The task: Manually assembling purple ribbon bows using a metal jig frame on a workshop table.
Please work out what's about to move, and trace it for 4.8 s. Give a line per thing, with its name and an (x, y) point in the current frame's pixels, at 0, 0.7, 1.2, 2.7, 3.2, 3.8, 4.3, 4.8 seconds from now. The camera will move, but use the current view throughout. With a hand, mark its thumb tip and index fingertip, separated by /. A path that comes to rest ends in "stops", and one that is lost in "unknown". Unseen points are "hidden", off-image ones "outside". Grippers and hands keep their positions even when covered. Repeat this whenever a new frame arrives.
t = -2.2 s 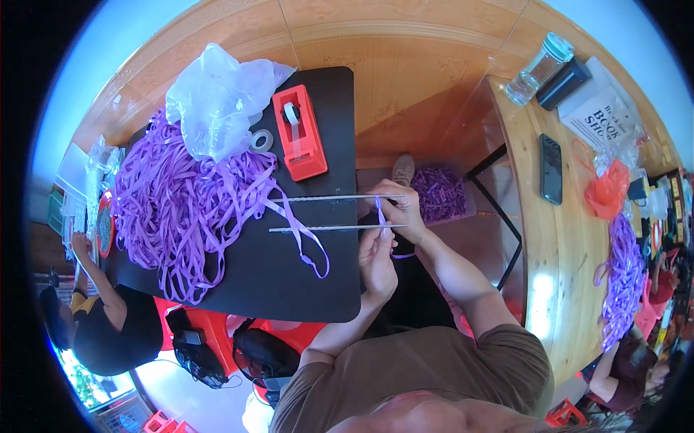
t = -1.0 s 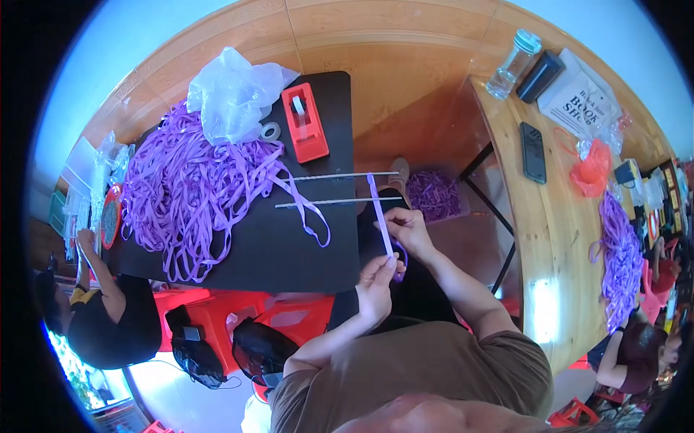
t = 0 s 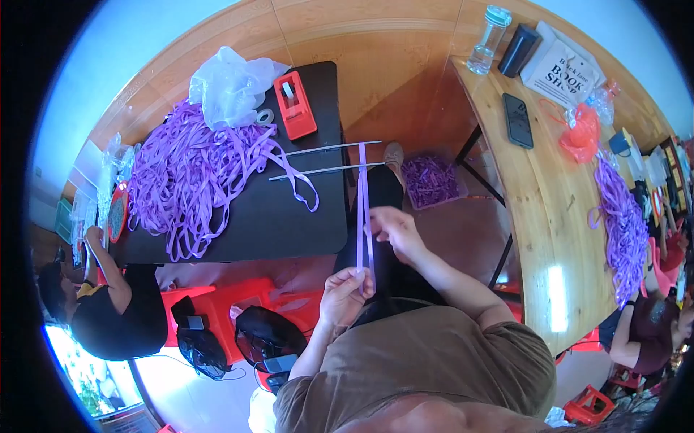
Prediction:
purple ribbon strip: (364, 214) (364, 216) (365, 221) (366, 211) (368, 201) (369, 190) (365, 189) (362, 176)
left hand: (356, 274)/(362, 273) (364, 274)/(371, 269) (361, 276)/(362, 262) (370, 259)/(367, 248) (351, 241)/(366, 231) (353, 150)/(367, 139) (350, 153)/(359, 143) (356, 164)/(366, 154)
right hand: (380, 216)/(369, 214) (368, 260)/(370, 259) (366, 284)/(369, 284) (372, 215)/(365, 205) (374, 227)/(369, 215) (373, 227)/(373, 217) (375, 228)/(371, 218) (372, 137)/(360, 133)

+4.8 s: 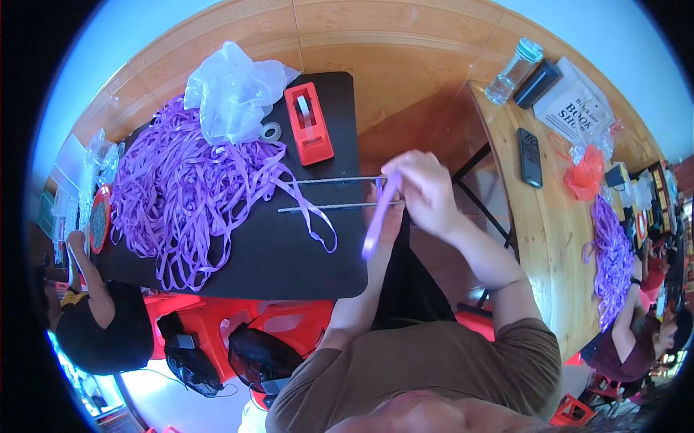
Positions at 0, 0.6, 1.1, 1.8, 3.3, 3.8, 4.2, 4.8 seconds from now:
purple ribbon strip: (381, 210) (378, 177) (381, 196) (379, 172) (385, 217) (380, 222) stops
left hand: (369, 190)/(381, 181) (376, 193)/(374, 182) (384, 186)/(375, 172) (382, 190)/(368, 177) (387, 244)/(393, 237) (381, 263)/(389, 259) (378, 266)/(386, 260) (373, 272)/(387, 264)
right hand: (403, 177)/(392, 172) (370, 157)/(366, 163) (372, 176)/(368, 180) (369, 143)/(369, 144) (388, 226)/(382, 230) (391, 261)/(390, 260) (388, 268)/(385, 263) (387, 272)/(380, 271)

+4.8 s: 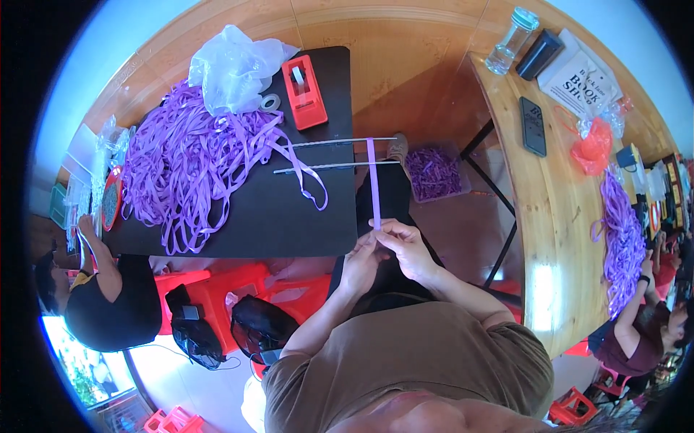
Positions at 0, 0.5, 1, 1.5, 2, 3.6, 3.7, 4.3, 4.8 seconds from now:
purple ribbon strip: (374, 186) (373, 183) (372, 187) (371, 180) (373, 177) (373, 159) stops
left hand: (368, 238)/(382, 230) (376, 225)/(379, 218) (375, 222)/(375, 220) (372, 232)/(375, 231) (385, 234)/(382, 217) (377, 155)/(372, 141) (369, 159)/(370, 147) (370, 162)/(373, 155) (383, 177)/(378, 167)
right hand: (380, 236)/(374, 236) (381, 247)/(375, 237) (396, 228)/(396, 215) (381, 224)/(376, 215) (381, 211)/(376, 199) (375, 143)/(374, 148) (374, 154)/(369, 154) (380, 177)/(374, 172) (374, 179)/(370, 185)

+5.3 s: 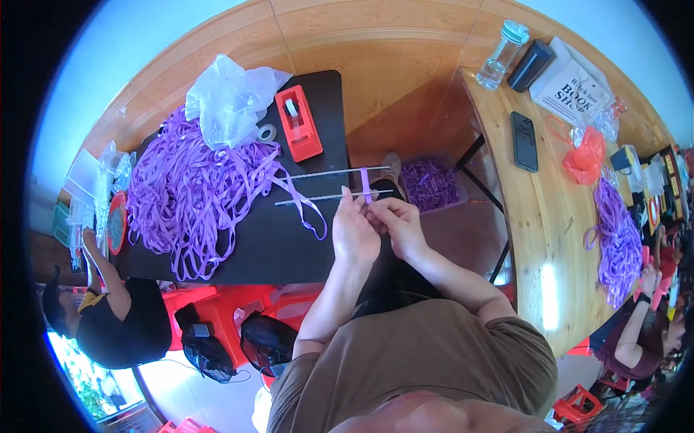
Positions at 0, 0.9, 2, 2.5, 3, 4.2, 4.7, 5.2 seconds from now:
right hand: (377, 207)/(371, 211) (300, 126)/(302, 132) (347, 150)/(351, 153) (372, 189)/(379, 187) (371, 187)/(376, 187) (371, 186)/(380, 184) (363, 186)/(376, 183) (388, 185)/(381, 190)

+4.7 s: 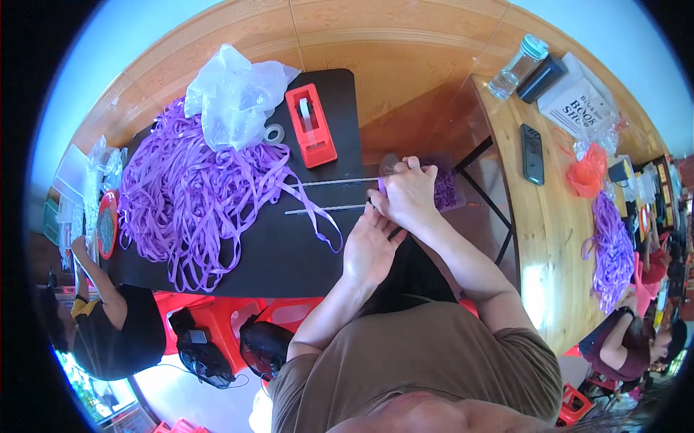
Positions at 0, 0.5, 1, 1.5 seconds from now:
right hand: (377, 194)/(390, 191) (403, 194)/(394, 198) (387, 197)/(383, 196) (373, 199)/(369, 197)

